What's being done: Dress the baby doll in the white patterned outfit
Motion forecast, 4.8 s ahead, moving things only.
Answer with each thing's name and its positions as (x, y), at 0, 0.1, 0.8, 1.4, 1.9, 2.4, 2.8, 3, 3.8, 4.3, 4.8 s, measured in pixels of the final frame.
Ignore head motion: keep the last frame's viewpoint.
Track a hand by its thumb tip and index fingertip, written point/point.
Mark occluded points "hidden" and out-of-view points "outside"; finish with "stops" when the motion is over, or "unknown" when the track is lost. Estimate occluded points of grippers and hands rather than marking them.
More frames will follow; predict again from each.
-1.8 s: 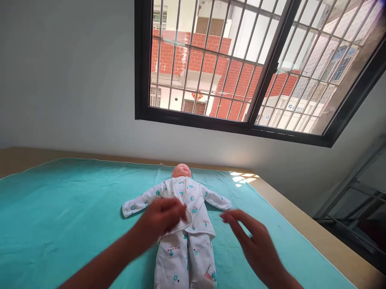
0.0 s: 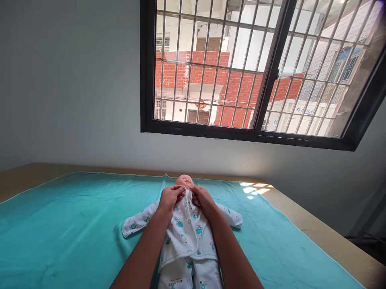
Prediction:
right hand: (191, 188)/(194, 194) (190, 191)/(193, 194) (188, 191)/(189, 192) (187, 194)/(187, 194) (188, 193)/(186, 192) (185, 195)/(186, 194) (184, 197)/(185, 194) (184, 197)/(185, 194) (186, 194)/(188, 192) (186, 194)/(187, 193) (189, 192)/(190, 196)

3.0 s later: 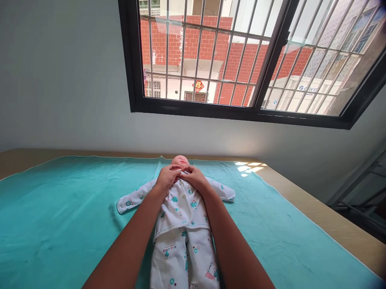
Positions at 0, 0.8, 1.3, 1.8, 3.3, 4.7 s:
left hand: (183, 173)/(183, 168) (181, 174)/(177, 167) (180, 173)/(177, 167) (182, 173)/(179, 166) (186, 184)/(183, 184) (191, 175)/(186, 178)
right hand: (179, 176)/(180, 173) (181, 173)/(183, 171) (181, 173)/(183, 172) (184, 170)/(185, 175) (187, 188)/(191, 189) (190, 178)/(190, 178)

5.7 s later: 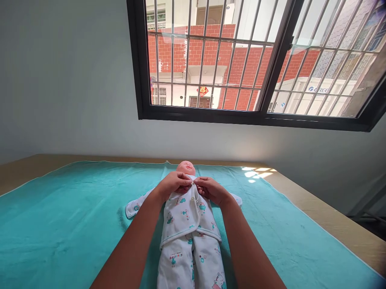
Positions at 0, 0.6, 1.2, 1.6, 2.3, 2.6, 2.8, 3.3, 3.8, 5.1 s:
left hand: (195, 183)/(190, 184) (196, 185)/(191, 184) (192, 187)/(193, 181) (190, 186)/(192, 181) (186, 187)/(188, 179) (190, 186)/(189, 180) stops
right hand: (194, 182)/(195, 185) (193, 185)/(194, 184) (188, 190)/(193, 185) (190, 191)/(193, 185) (192, 187)/(191, 186) (192, 186)/(193, 188) (192, 181)/(192, 188) (192, 183)/(196, 187) (193, 183)/(194, 188) (189, 189)/(194, 188)

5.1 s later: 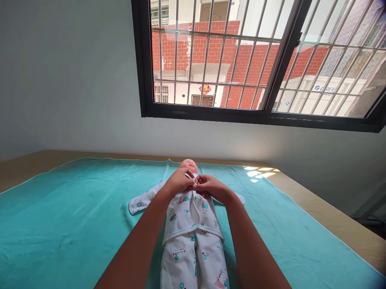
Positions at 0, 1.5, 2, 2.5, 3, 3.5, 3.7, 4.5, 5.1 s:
left hand: (194, 185)/(195, 179) (194, 208)/(198, 205) (194, 198)/(189, 199) (198, 203)/(193, 206) (199, 203)/(193, 205) (198, 203)/(192, 208) (197, 203)/(193, 209) (195, 202)/(195, 205) (196, 203)/(196, 204)
right hand: (192, 187)/(197, 186) (196, 202)/(203, 209) (207, 200)/(205, 202) (200, 201)/(205, 210) (197, 203)/(200, 214) (198, 204)/(198, 213) (198, 204)/(200, 212) (198, 206)/(198, 213) (201, 208)/(196, 209)

